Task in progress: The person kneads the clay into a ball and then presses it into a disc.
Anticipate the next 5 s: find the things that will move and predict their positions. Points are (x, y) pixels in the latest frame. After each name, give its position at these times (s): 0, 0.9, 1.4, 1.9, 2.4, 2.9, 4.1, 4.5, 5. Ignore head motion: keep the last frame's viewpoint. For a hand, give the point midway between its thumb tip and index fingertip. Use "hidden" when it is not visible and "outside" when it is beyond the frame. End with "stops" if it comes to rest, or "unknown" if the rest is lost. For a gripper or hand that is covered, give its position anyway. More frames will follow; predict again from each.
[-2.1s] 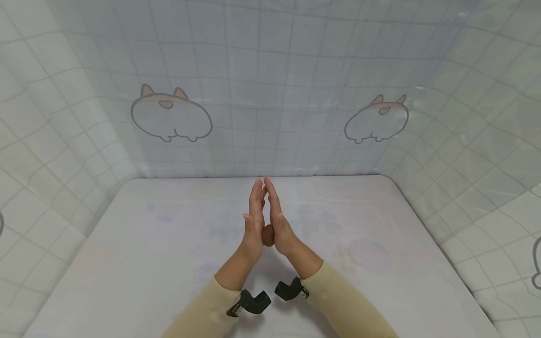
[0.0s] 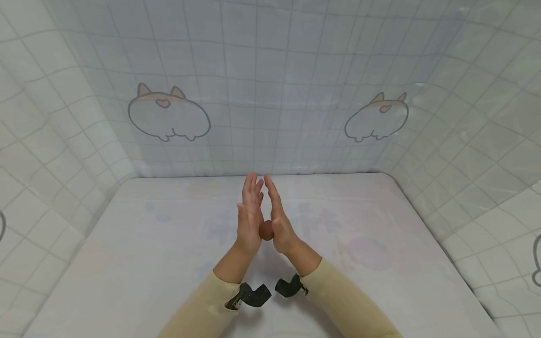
brown clay ball: (266, 230) (276, 232) (270, 235) (267, 232) (274, 233) (276, 235) (271, 232) stops
left hand: (237, 187) (265, 203) (248, 199) (249, 191) (262, 199) (264, 207) (256, 193) (262, 200) (251, 198)
right hand: (266, 199) (285, 184) (269, 195) (272, 198) (284, 191) (283, 182) (280, 201) (281, 192) unknown

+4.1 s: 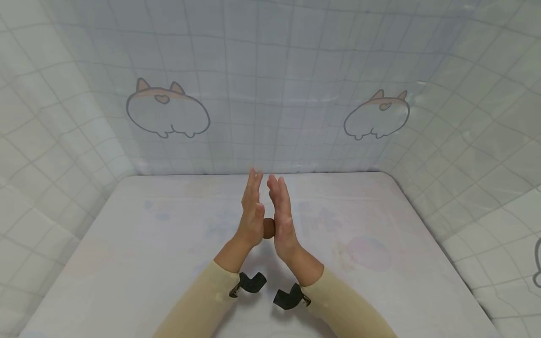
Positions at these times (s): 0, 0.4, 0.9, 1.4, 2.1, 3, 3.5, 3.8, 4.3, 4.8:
left hand: (254, 188) (260, 196) (249, 194) (242, 185) (259, 196) (243, 183) (251, 185) (258, 194) (253, 198) (249, 189)

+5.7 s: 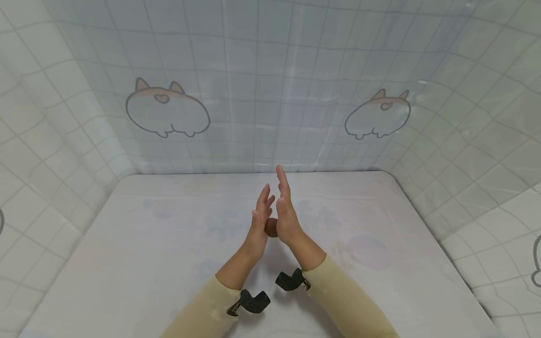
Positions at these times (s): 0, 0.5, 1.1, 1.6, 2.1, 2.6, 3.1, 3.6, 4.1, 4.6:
left hand: (253, 196) (242, 189) (250, 181) (255, 188) (252, 196) (247, 194) (246, 186) (251, 181) (259, 193) (251, 198)
right hand: (273, 184) (264, 190) (265, 199) (271, 189) (269, 181) (264, 181) (261, 193) (263, 198) (271, 190) (265, 183)

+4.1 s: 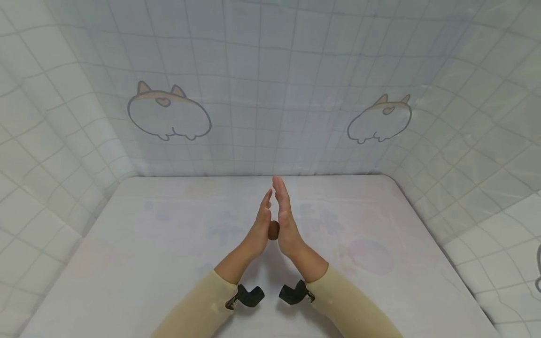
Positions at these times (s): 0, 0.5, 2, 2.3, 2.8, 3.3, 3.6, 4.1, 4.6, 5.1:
brown clay ball: (273, 230) (271, 229) (275, 225) (276, 225) (269, 221) (267, 219) (268, 221) (274, 224) (272, 223) (268, 222)
left hand: (261, 198) (253, 203) (263, 197) (264, 202) (251, 192) (249, 180) (251, 185) (260, 199) (256, 199) (250, 190)

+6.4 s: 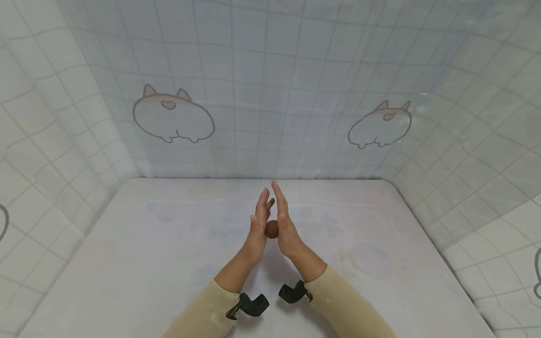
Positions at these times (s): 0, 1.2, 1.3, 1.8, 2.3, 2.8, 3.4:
left hand: (251, 201) (265, 206) (264, 206) (251, 196) (255, 194) (267, 208) (261, 208)
right hand: (272, 199) (284, 194) (284, 194) (267, 205) (271, 207) (283, 194) (275, 201)

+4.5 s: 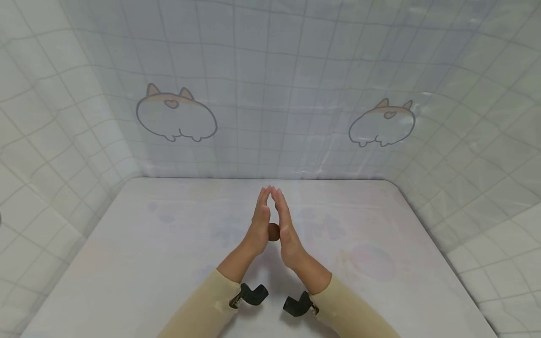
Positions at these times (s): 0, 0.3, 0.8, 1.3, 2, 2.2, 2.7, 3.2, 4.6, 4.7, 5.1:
left hand: (261, 196) (269, 201) (265, 200) (255, 193) (257, 192) (262, 197) (266, 205) (258, 199) (269, 203) (270, 205) (262, 204)
right hand: (275, 208) (280, 197) (275, 191) (269, 200) (269, 216) (274, 212) (281, 193) (273, 198) (283, 196) (283, 194) (276, 197)

